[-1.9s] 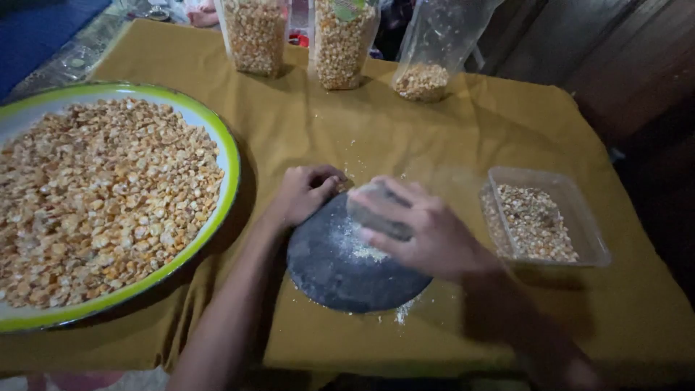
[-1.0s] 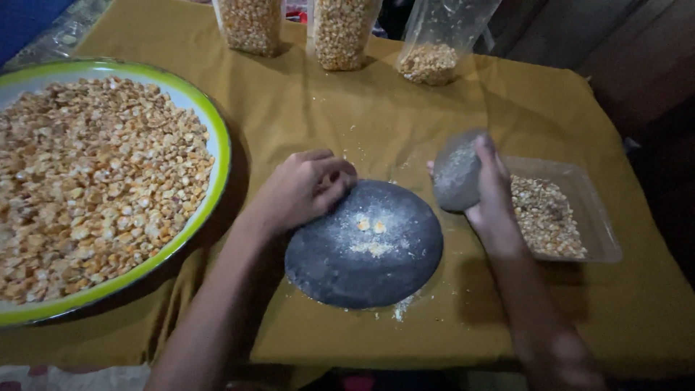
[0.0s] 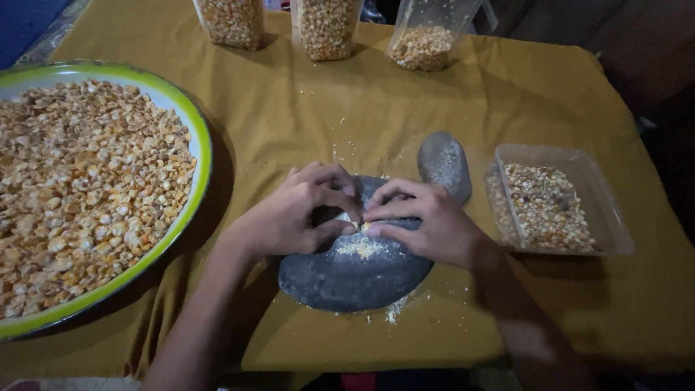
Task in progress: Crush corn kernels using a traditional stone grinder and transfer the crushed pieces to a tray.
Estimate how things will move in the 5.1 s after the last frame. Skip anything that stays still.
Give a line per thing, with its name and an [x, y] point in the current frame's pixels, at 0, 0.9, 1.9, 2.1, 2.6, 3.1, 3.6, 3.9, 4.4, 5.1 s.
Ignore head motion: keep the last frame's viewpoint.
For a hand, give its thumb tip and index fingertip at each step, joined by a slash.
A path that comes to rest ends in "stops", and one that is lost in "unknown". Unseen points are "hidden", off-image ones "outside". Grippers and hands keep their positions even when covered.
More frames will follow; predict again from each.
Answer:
left hand: [356, 232]/[357, 222] [356, 230]/[359, 223] [123, 228]/[129, 215] [127, 219]/[133, 200] [354, 223]/[360, 203] [498, 194]/[499, 187] [503, 202]/[501, 185] [500, 202]/[500, 183] [499, 189]/[504, 172] [497, 184]/[502, 165]
right hand: [368, 231]/[364, 222] [371, 234]/[368, 219] [153, 236]/[147, 226] [148, 224]/[147, 215] [503, 198]/[503, 186] [524, 199]/[518, 195] [514, 200]/[517, 199] [511, 205]/[512, 203] [532, 187]/[534, 180] [512, 198]/[510, 193]

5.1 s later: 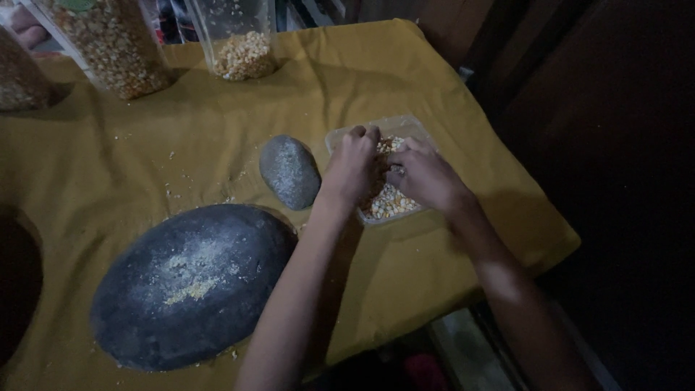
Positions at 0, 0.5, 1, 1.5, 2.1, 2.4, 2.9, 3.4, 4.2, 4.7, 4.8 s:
small grey oval pounding stone: [290, 172] [290, 172] [290, 172] [290, 172] [290, 172] [311, 172] [313, 173] [274, 185] [222, 209] [230, 218] [226, 215]
single corn kernel: hidden hidden hidden [217, 274] [206, 275] [202, 282] stops
left hand: [377, 166]/[374, 148] [385, 144]/[388, 142] [217, 250]/[217, 237] [232, 288]/[227, 262] [219, 278]/[222, 263] [188, 217]/[193, 208] [188, 201]/[195, 196] [191, 198]/[199, 197] [186, 206]/[201, 203] stops
right hand: [389, 177]/[387, 172] [406, 155]/[404, 147] [347, 165]/[341, 152] [239, 260]/[235, 258] [245, 251]/[239, 246] [298, 158]/[319, 124] [292, 160]/[312, 125] [261, 201]/[240, 159] [212, 241]/[175, 193] [208, 241]/[185, 197] [205, 251]/[176, 201]

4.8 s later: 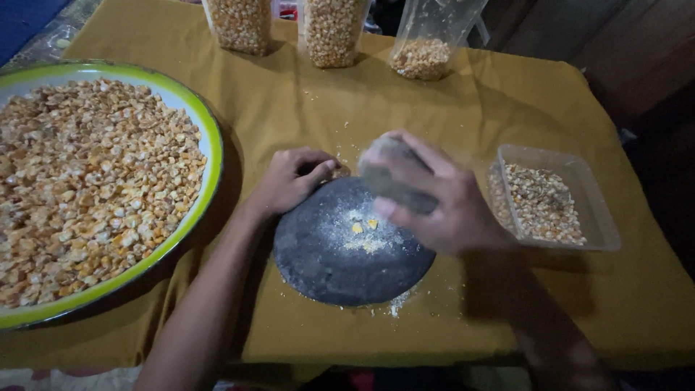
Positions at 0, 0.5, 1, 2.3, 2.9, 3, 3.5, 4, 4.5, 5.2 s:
small grey oval pounding stone: [397, 177] [422, 180] [445, 176] stops
clear plastic tub of corn kernels: [553, 201] [553, 201] [553, 201] [553, 201] [553, 201] [553, 201] [553, 201] [553, 201] [527, 206] [555, 206]
single corn kernel: [357, 228] [357, 228] [357, 228] [280, 208] [111, 206] hidden hidden hidden hidden hidden
single corn kernel: [372, 224] [372, 224] [372, 224] hidden [126, 200] hidden hidden hidden hidden hidden
left hand: [333, 164]/[340, 165] [337, 163]/[343, 159] [354, 221]/[363, 210] [275, 211]/[276, 203] [116, 215]/[114, 200] [110, 204]/[109, 189] [300, 185]/[301, 178] [507, 221]/[508, 217] [504, 228]/[500, 215] [513, 238]/[516, 232]
right hand: [379, 200]/[366, 152] [442, 179]/[434, 137] [468, 148]/[456, 157] [331, 200]/[331, 196] [137, 200]/[141, 187] [135, 198]/[142, 187] [397, 185]/[391, 176] [536, 235]/[543, 201] [567, 218]/[563, 200] [543, 243]/[539, 239]

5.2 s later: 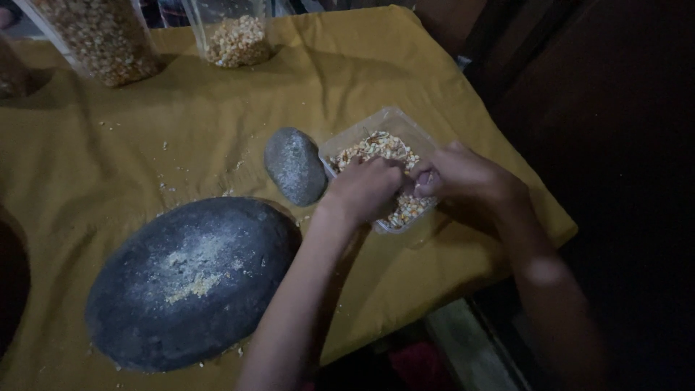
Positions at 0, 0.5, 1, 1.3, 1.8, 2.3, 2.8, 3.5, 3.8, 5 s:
small grey oval pounding stone: [295, 165] [295, 165] [295, 165] [295, 165] [295, 165] [295, 165] [295, 165] [295, 165] [295, 165] [283, 182]
left hand: [393, 204]/[396, 196] [394, 194]/[387, 192] [402, 168]/[398, 173] [348, 198]/[342, 194] [214, 266]/[212, 255] [201, 271]/[207, 260] [199, 273]/[204, 262] [197, 274]/[198, 264] [194, 268]/[202, 254] [181, 189]/[183, 187]
right hand: [418, 200]/[416, 196] [417, 175]/[414, 173] [418, 161]/[412, 150] [405, 141]/[399, 130] [215, 259]/[207, 256] [221, 255]/[218, 251] [220, 259]/[217, 253] [221, 261]/[217, 256] [247, 183]/[251, 180] [276, 176]/[253, 153]

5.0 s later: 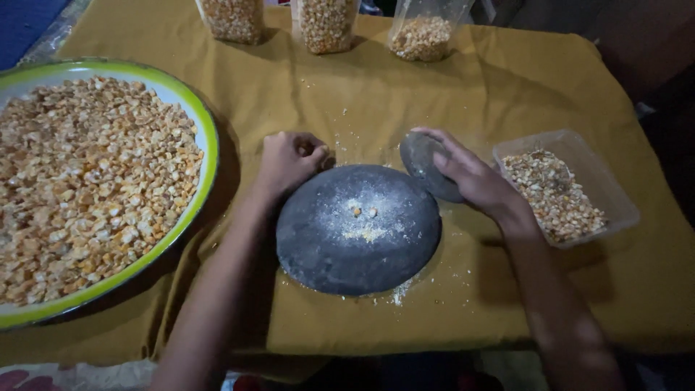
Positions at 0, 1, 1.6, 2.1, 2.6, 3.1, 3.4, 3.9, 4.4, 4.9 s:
small grey oval pounding stone: [433, 166] [370, 185] [362, 180] [376, 194] [368, 201] [447, 160] [436, 163] [438, 152] stops
single corn kernel: [372, 212] [372, 212] [372, 212] [372, 212] [372, 212] [372, 212] [372, 212] [372, 212] [383, 221] [384, 225]
left hand: [326, 148]/[326, 146] [327, 146]/[330, 148] [329, 147]/[329, 150] [330, 145]/[334, 148] [331, 148]/[335, 150] [331, 151]/[335, 144] [363, 208]/[365, 203] [369, 231]/[368, 225] [353, 218]/[361, 218] [360, 223]/[357, 215]
right hand: [432, 159]/[412, 133] [358, 204]/[340, 156] [346, 201]/[329, 150] [361, 215]/[348, 167] [353, 226]/[339, 181] [458, 114]/[430, 118] [444, 131]/[443, 128] [396, 174]/[389, 164] [381, 229]/[377, 214] [381, 231]/[380, 222]

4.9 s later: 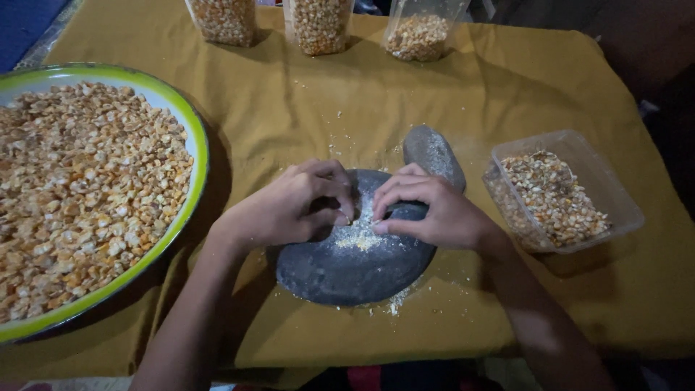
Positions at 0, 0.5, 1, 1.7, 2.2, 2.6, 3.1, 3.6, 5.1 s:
single corn kernel: [353, 220] [265, 191] hidden hidden hidden hidden hidden hidden hidden
left hand: [354, 222]/[350, 214] [261, 199]/[262, 192] [118, 228]/[125, 224] [324, 142]/[330, 139] [323, 138]/[329, 137] [322, 138]/[328, 136] [324, 138]/[328, 137] [334, 132]/[335, 132] [530, 201]/[535, 193]
right hand: [375, 230]/[375, 221] [309, 217]/[304, 202] [140, 219]/[142, 209] [362, 185]/[354, 179] [368, 182]/[356, 179] [364, 198]/[354, 187] [355, 186]/[359, 187] [147, 170]/[152, 167] [564, 198]/[561, 184]

